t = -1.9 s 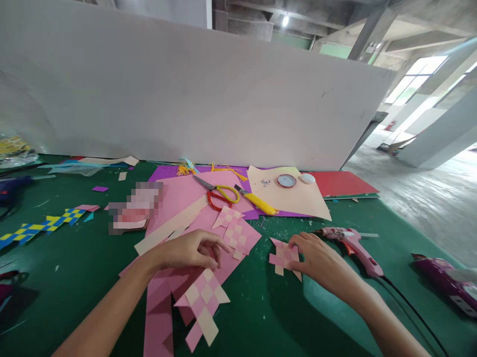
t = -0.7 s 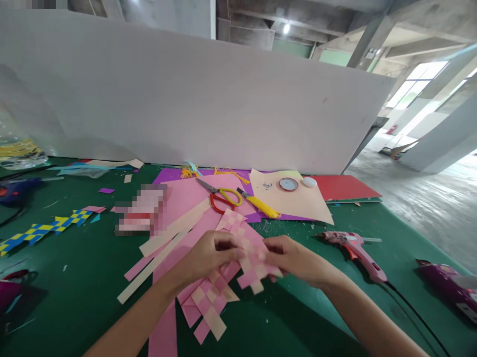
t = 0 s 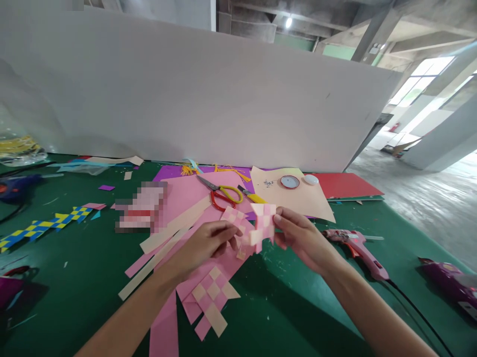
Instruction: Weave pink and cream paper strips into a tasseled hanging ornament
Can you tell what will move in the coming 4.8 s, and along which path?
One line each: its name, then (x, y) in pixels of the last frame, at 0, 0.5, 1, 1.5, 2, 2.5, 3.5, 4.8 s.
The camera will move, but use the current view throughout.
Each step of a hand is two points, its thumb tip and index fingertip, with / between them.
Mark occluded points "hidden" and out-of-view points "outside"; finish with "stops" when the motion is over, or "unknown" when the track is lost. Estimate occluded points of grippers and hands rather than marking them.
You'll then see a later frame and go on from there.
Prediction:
small pink and cream woven paper piece: (263, 223) (251, 261) (251, 259) (251, 260) (251, 261) (251, 260) (248, 261) (252, 265)
left hand: (238, 229)/(240, 243) (247, 249)/(238, 261) (245, 255)/(230, 274) (246, 255)/(231, 273) (245, 255)/(235, 274) (241, 250)/(231, 265) (237, 245)/(240, 250) (246, 260)/(247, 262)
right hand: (274, 217)/(276, 229) (253, 247)/(263, 256) (254, 248)/(267, 259) (252, 246)/(266, 259) (254, 248)/(268, 258) (258, 244)/(261, 244) (254, 258)/(250, 253) (277, 254)/(267, 245)

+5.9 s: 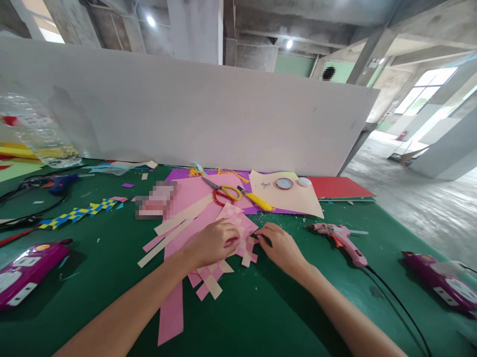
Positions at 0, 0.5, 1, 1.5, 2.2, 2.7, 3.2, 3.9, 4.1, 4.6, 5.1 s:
small pink and cream woven paper piece: (247, 246) (246, 248) (246, 248) (246, 248) (242, 232) stops
pink hot glue gun: (341, 236) (341, 236) (341, 236) (341, 236) (341, 236) (341, 236) (340, 235) (288, 227) (282, 227) (274, 229) (277, 232)
left hand: (240, 241)/(242, 243) (249, 272)/(258, 246) (230, 221)/(226, 208) (228, 215)/(229, 209) (242, 243)/(242, 228) (244, 247)/(240, 245) (245, 241)/(247, 246) (240, 232)/(240, 234) stops
right hand: (262, 236)/(255, 236) (273, 231)/(263, 229) (258, 226)/(255, 224) (238, 212)/(240, 211) (238, 196)/(239, 191) (287, 236)/(282, 237) (336, 249)/(351, 253) (291, 243)/(301, 241) (285, 243)/(295, 240) (277, 244)/(285, 241) (282, 250)/(289, 246)

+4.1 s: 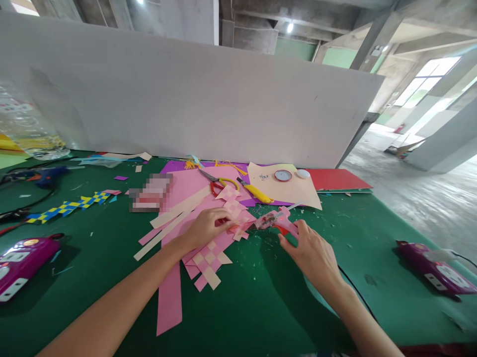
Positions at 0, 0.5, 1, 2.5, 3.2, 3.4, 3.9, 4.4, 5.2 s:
pink hot glue gun: (279, 219) (272, 221) (274, 224) (270, 228) (271, 227) (274, 223) (271, 228) (275, 227) (281, 228)
right hand: (283, 234)/(293, 231) (275, 235)/(282, 232) (280, 241)/(287, 237) (277, 246)/(282, 245) (277, 243)/(281, 242) (279, 241)/(284, 241) (278, 246)/(283, 244) (280, 246)/(285, 243) (282, 247)/(291, 243)

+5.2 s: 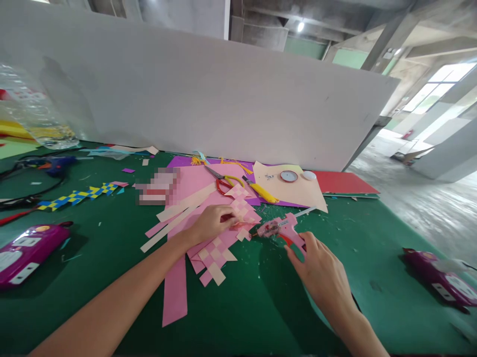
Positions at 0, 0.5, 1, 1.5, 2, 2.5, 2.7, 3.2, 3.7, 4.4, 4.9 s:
pink hot glue gun: (286, 227) (288, 225) (334, 236) (331, 234) (334, 237) stops
left hand: (241, 218)/(241, 221) (241, 218)/(242, 221) (241, 227)/(242, 230) (242, 224)/(244, 228) (243, 231)/(240, 235) (239, 224)/(240, 228) (239, 225)/(238, 225) (239, 225)/(241, 231) (240, 226)/(243, 231) (239, 228)/(239, 234) (241, 230)/(242, 230)
right hand: (288, 246)/(297, 242) (291, 242)/(300, 239) (332, 246)/(346, 253) (320, 243)/(321, 236) (262, 242)/(256, 247) (264, 238)/(248, 234) (258, 238)/(246, 236) (258, 238)/(255, 247) (267, 243)/(264, 253) (267, 245)/(259, 251) unknown

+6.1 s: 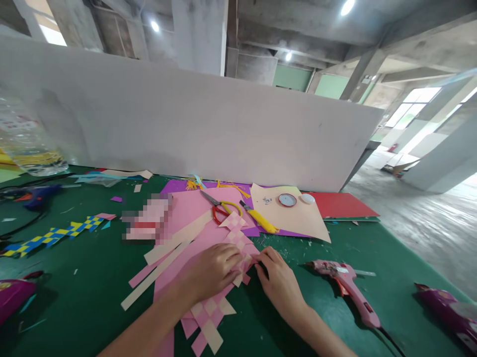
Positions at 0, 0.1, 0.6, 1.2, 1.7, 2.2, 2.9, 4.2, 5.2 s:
left hand: (241, 269)/(248, 259) (240, 269)/(247, 262) (240, 268)/(248, 260) (242, 267)/(248, 255) (240, 266)/(247, 253) (243, 265)/(248, 253) (239, 261)/(246, 253) (239, 261)/(247, 253) (221, 238)/(229, 234)
right hand: (261, 263)/(254, 263) (256, 261)/(253, 264) (265, 250)/(269, 256) (257, 271)/(249, 268) (274, 249)/(271, 251) (255, 270)/(253, 274) (260, 268)/(256, 268) (265, 251)/(263, 257) (225, 331)/(216, 303)

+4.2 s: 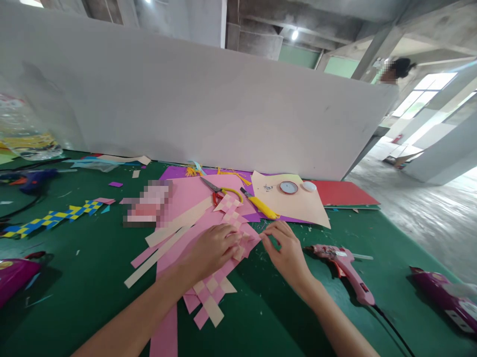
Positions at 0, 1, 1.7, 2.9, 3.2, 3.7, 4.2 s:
pink and cream woven paper piece with long tails: (210, 291) (204, 292) (223, 271) (231, 237) (233, 238) (240, 238) (234, 244)
left hand: (238, 244)/(246, 237) (220, 221)/(228, 217) (216, 217)/(223, 214) (232, 221)/(227, 231) (231, 220)/(227, 229) (236, 228)/(228, 233) (235, 236)/(238, 236)
right hand: (264, 234)/(262, 240) (223, 307)/(216, 282) (225, 286)/(223, 263) (244, 248)/(244, 248) (251, 241)/(253, 252) (250, 245)/(250, 264) (243, 262)/(249, 268)

